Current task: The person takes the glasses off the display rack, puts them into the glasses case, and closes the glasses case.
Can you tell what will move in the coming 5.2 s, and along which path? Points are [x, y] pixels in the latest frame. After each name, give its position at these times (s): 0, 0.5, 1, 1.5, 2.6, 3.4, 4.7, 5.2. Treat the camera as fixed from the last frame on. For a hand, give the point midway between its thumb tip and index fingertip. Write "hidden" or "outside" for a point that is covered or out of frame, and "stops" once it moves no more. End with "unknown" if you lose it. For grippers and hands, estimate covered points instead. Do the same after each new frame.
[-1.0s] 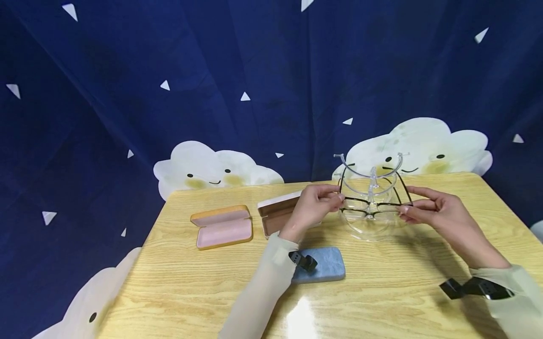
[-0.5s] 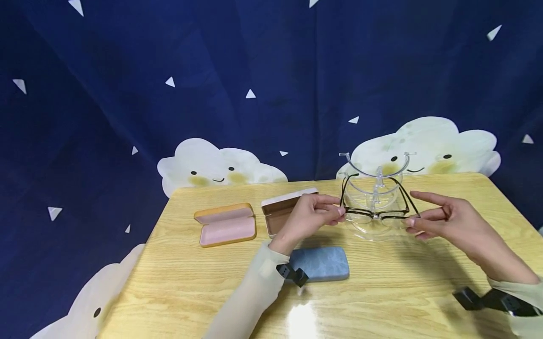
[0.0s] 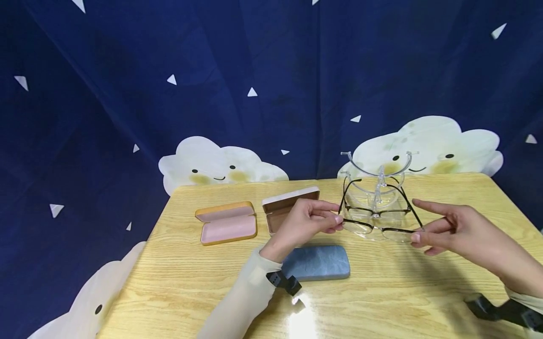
black browline glasses with metal bridge: [378, 228] [371, 233] [343, 226] [321, 208] stops
left hand: [344, 214] [335, 218] [311, 215] [290, 204] [288, 205] [288, 207] [289, 204] [291, 207]
right hand: [415, 218] [408, 221] [375, 213] [349, 196] [347, 207] stops

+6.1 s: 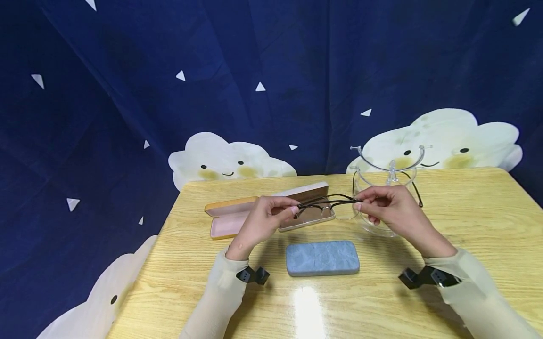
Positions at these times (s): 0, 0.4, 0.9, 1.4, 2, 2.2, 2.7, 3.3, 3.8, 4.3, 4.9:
black browline glasses with metal bridge: [327, 205] [325, 206] [315, 209] [302, 209] [302, 210] [301, 211] [294, 216] [295, 214] [296, 215] [297, 220] [297, 220]
left hand: [301, 208] [300, 209] [292, 213] [281, 212] [281, 214] [280, 216] [276, 214] [275, 214] [272, 212] [269, 204] [271, 204]
right hand: [356, 203] [355, 204] [342, 206] [327, 201] [327, 203] [326, 206] [320, 215] [321, 211] [321, 209] [323, 197] [323, 197]

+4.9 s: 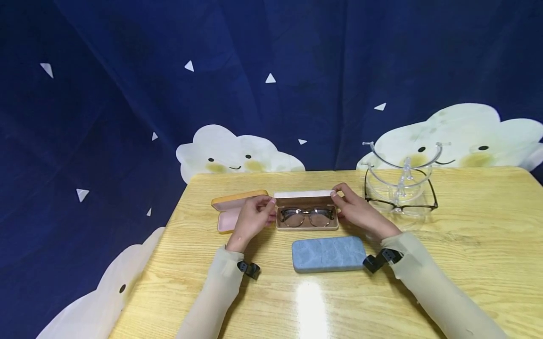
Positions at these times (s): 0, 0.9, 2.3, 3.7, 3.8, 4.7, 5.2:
left hand: [278, 199] [279, 214] [290, 214] [351, 184] [357, 182] [374, 199] [371, 197]
right hand: [333, 194] [335, 213] [337, 212] [446, 193] [448, 193] [434, 201] [432, 201]

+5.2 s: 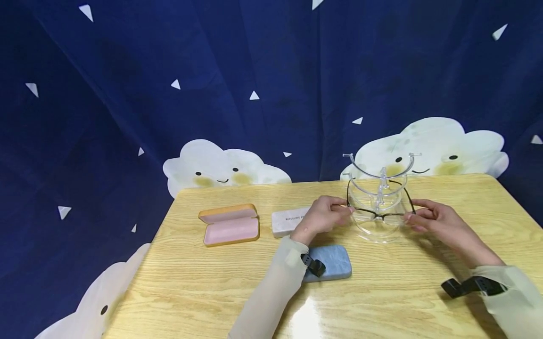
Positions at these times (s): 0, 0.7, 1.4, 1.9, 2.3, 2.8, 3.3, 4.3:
black half-rim glasses: [379, 217] [381, 222] [370, 233] [359, 243] [348, 242] [321, 233] [287, 222] [265, 213]
left hand: [353, 205] [352, 210] [339, 216] [329, 224] [317, 226] [290, 220] [258, 213] [239, 206]
right hand: [410, 207] [413, 211] [403, 221] [395, 229] [381, 227] [351, 216] [317, 206] [291, 201]

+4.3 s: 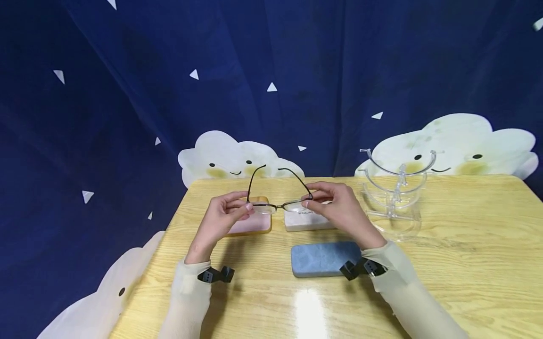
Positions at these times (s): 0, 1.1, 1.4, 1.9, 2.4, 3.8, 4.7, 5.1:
black half-rim glasses: [279, 207] [281, 210] [282, 209] [283, 206] [282, 205] [283, 207] [254, 204] [242, 209]
left hand: [253, 199] [255, 202] [256, 201] [257, 198] [256, 196] [260, 204] [233, 204] [224, 208]
right hand: [306, 195] [307, 206] [308, 205] [310, 203] [310, 200] [311, 201] [283, 198] [268, 206]

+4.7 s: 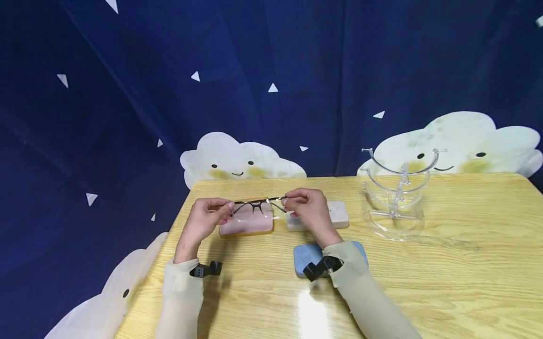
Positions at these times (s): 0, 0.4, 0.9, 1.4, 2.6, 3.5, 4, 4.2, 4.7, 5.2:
black half-rim glasses: [256, 204] [244, 210] [243, 217] [240, 222] [247, 232] [247, 232] [247, 232] [247, 232] [247, 232] hidden
orange glasses case with pink lining: [245, 217] [245, 217] [245, 217] [245, 217] [248, 220] [252, 229] [252, 229] [252, 230] stops
left hand: [236, 205] [226, 209] [227, 215] [227, 220] [227, 207] [231, 214] [231, 216] [230, 219] [231, 231] [230, 237]
right hand: [285, 198] [270, 206] [265, 213] [265, 219] [272, 205] [275, 211] [277, 213] [277, 216] [276, 229] [279, 236]

